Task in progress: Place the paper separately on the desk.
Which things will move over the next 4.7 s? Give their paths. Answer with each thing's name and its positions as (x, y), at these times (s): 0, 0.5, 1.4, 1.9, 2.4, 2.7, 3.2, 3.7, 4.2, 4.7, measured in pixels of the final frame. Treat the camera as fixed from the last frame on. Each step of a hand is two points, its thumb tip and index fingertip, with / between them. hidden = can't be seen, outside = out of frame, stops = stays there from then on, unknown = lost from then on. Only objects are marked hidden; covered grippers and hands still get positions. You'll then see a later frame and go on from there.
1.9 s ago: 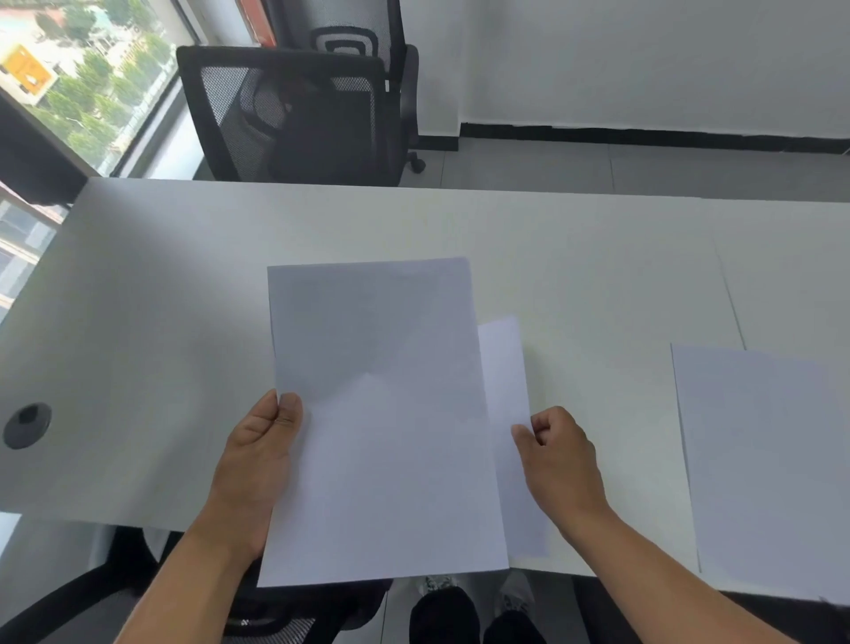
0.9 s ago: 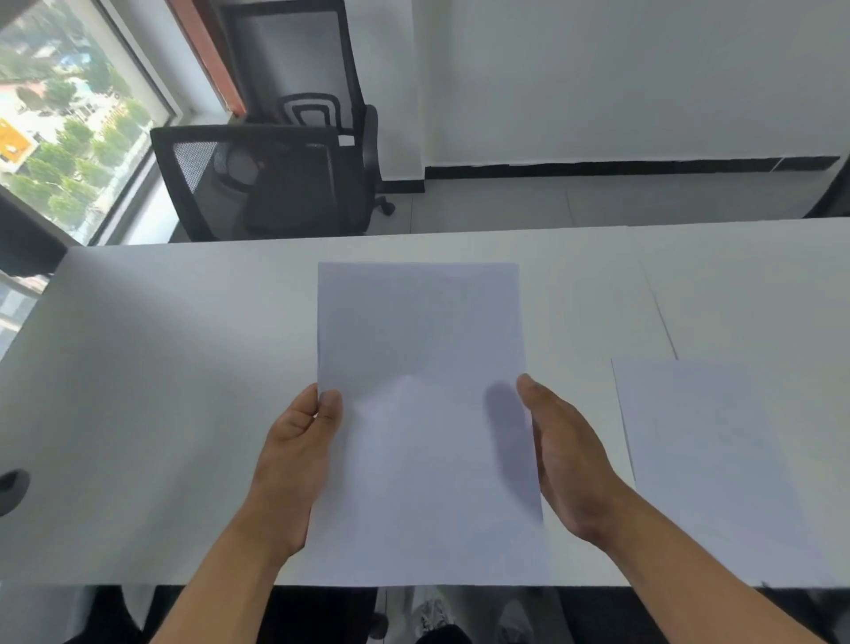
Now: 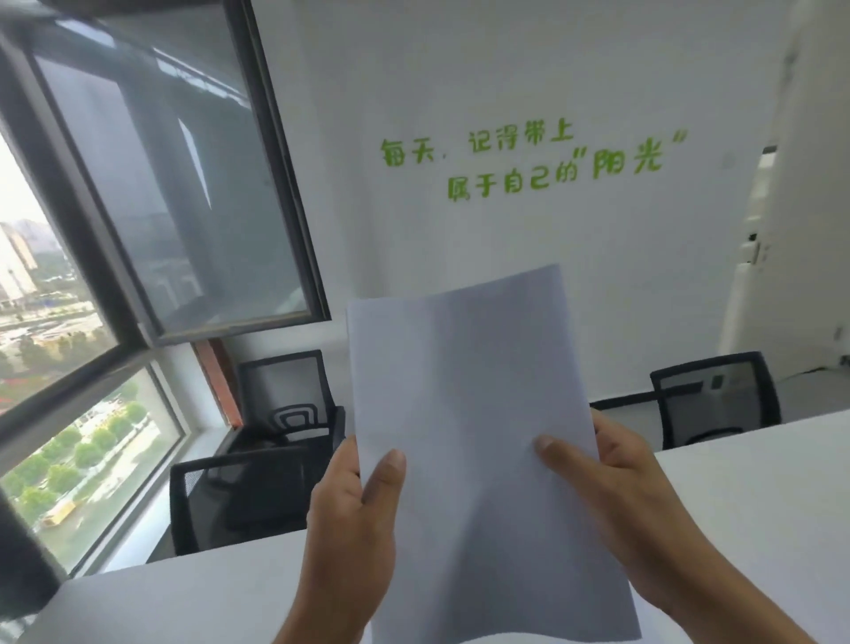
stack of white paper sheets: (478, 458) (535, 421) hidden hidden hidden hidden hidden hidden hidden outside
left hand: (393, 450)/(405, 436) (401, 379)/(416, 383) unknown
right hand: (547, 446)/(525, 433) (679, 420)/(644, 397) unknown

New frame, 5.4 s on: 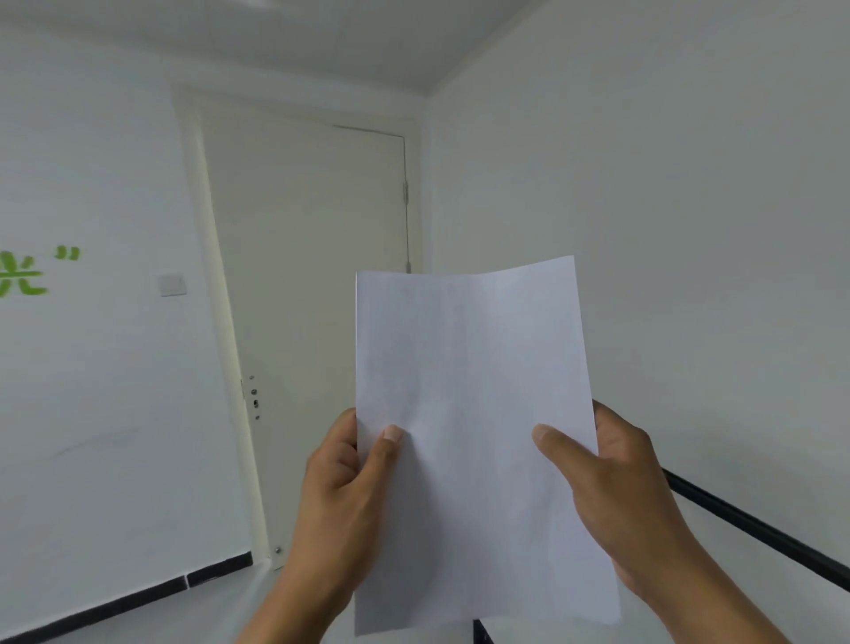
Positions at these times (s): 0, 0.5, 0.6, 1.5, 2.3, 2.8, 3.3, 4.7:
stack of white paper sheets: (477, 441) (386, 377) (366, 374) (193, 347) outside outside outside outside
left hand: (391, 428)/(407, 427) (328, 378)/(341, 375) (314, 377)/(327, 375) (151, 354)/(155, 347) outside outside outside unknown
right hand: (543, 427)/(526, 399) (417, 365)/(410, 358) (396, 365)/(389, 356) (215, 340)/(210, 334) (6, 362)/(3, 347) outside outside outside

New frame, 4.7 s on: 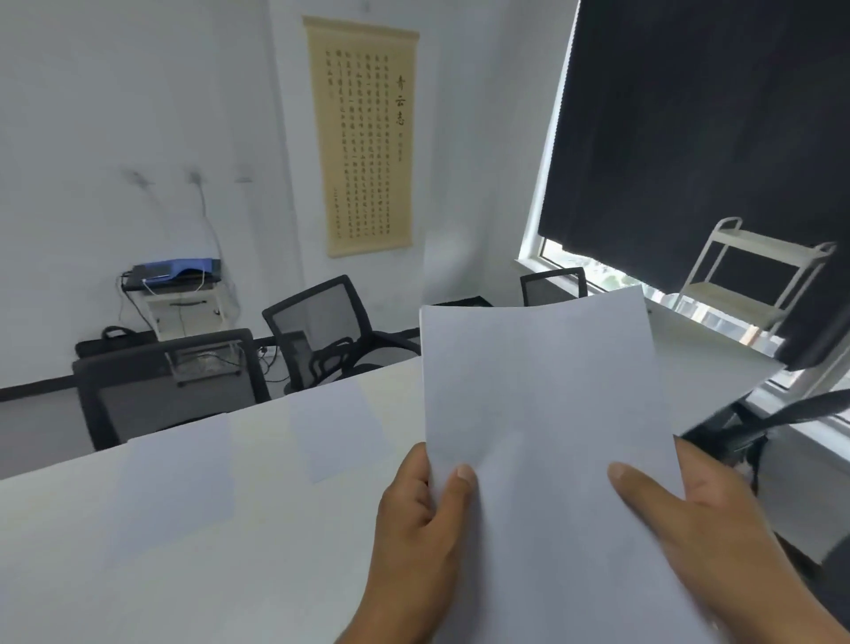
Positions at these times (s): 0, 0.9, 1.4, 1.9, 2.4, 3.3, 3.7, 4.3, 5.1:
stack of white paper sheets: (551, 471) (451, 476) (389, 519) (380, 538) (360, 553) (299, 564) (297, 565) (314, 601) (320, 606)
white paper sheet: hidden hidden hidden hidden hidden (398, 544) (394, 542) (380, 542) (378, 540)
left hand: (457, 468)/(472, 454) (400, 487)/(407, 487) (348, 535)/(348, 530) (319, 548)/(327, 578) (287, 569)/(312, 569) (228, 570)/(250, 572) (228, 570)/(248, 572) (248, 605)/(266, 602) (256, 611)/(273, 600)
right hand: (613, 468)/(599, 455) (480, 448)/(470, 448) (420, 492)/(411, 494) (413, 509)/(432, 514) (401, 518)/(417, 530) (404, 527)/(419, 529) (398, 526)/(411, 528) (376, 535)/(394, 536) (376, 527)/(403, 537)

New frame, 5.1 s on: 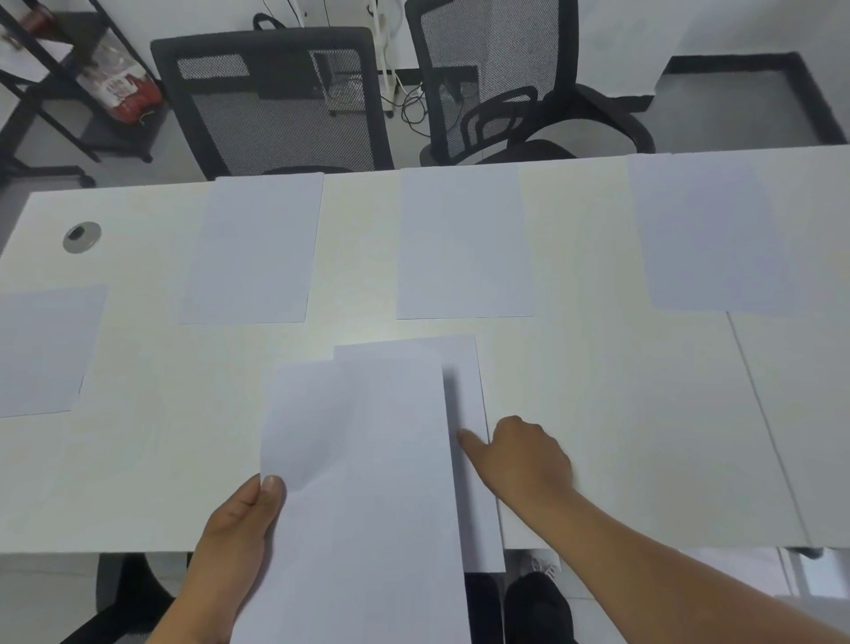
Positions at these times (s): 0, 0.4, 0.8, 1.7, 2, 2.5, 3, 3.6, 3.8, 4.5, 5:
stack of white paper sheets: (359, 502) (390, 489) (468, 465) (718, 482) (799, 493) (788, 497) (768, 483) (671, 480) (658, 486) (660, 485) (683, 480)
white paper sheet: (464, 449) (508, 445) stops
left hand: (280, 477)/(304, 471) (309, 468)/(337, 468) (386, 433)/(407, 460) (633, 454)/(618, 501) (713, 473)/(722, 506) (687, 467)/(696, 489) (669, 452)/(688, 465) (630, 448)/(626, 470) (612, 453)/(610, 475) (612, 445)/(602, 474) (619, 449)/(650, 470)
right hand: (468, 426)/(501, 462) (493, 402)/(494, 451) (540, 425)/(555, 444) (812, 460)/outside outside outside (836, 452)/outside (839, 432)/outside (830, 430)/outside (770, 459)/(757, 402) (755, 467)/(753, 396)

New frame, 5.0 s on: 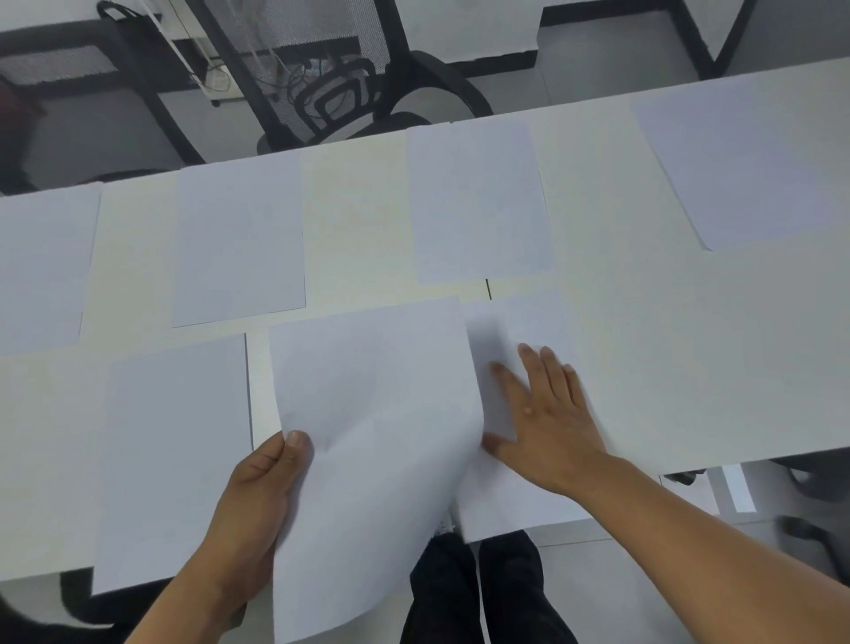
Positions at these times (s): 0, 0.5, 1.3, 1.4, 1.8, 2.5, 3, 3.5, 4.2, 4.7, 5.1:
stack of white paper sheets: (375, 454) (393, 463) (466, 441) (484, 439) (631, 405) outside outside outside outside outside outside
white paper sheet: (518, 414) (529, 408) (497, 389) stops
left hand: (308, 435)/(338, 450) (329, 435)/(336, 481) (369, 385)/(397, 406) (382, 384)/(404, 414) (460, 379)/(481, 406) (743, 369)/(751, 392) (773, 354)/(784, 375) (767, 337)/(754, 367) (775, 335)/(758, 359) (748, 320)/(725, 348) (626, 317)/(586, 304)
right hand: (481, 427)/(499, 359) (488, 427)/(504, 358) (548, 381)/(591, 410) (566, 374)/(613, 408) (662, 353)/(709, 395) outside outside outside outside outside (794, 263)/(782, 206)

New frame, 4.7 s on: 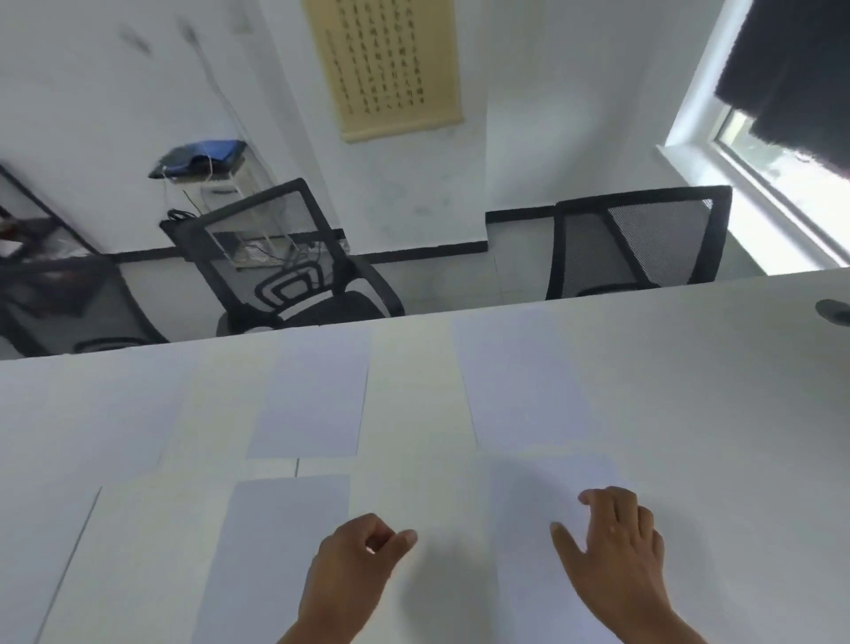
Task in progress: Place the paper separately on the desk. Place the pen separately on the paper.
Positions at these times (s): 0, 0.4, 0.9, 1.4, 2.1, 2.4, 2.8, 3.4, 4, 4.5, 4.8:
left hand: (412, 532)/(391, 558) (202, 538)/(202, 521) outside unknown
right hand: (555, 527)/(579, 503) (408, 491)/(428, 438) outside/(85, 530) outside unknown

